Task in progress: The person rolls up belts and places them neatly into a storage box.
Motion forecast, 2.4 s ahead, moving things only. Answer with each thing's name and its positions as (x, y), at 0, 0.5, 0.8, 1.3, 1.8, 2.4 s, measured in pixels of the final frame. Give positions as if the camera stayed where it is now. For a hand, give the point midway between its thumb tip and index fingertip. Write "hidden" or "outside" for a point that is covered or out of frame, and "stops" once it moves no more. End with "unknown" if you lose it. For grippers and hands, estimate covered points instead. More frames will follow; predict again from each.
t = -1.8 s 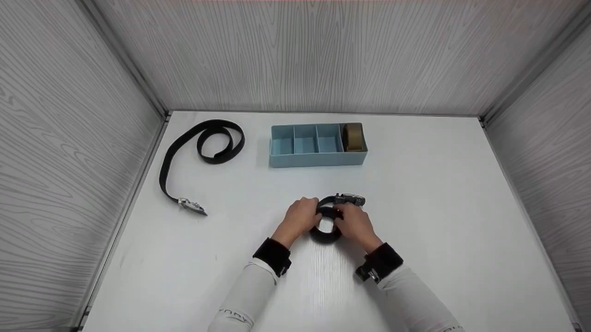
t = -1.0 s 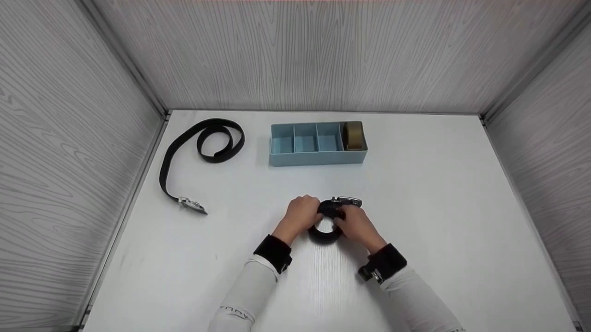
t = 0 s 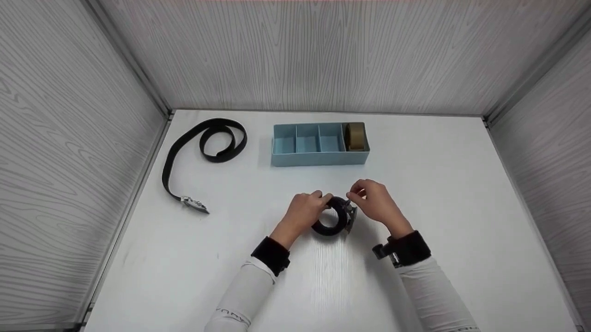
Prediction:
black belt with dark metal buckle: (332, 216) (333, 219) (333, 218) (333, 216) (336, 209) (346, 193)
left hand: (326, 198) (330, 196) (330, 195) (326, 195) (322, 195) (291, 163)
right hand: (345, 191) (336, 204) (335, 205) (337, 204) (342, 201) (351, 183)

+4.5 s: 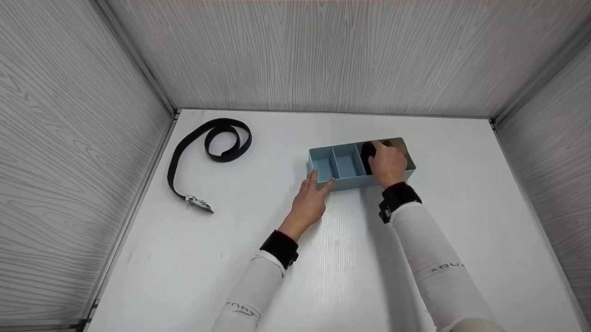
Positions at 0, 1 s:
left hand: (322, 185) (316, 171)

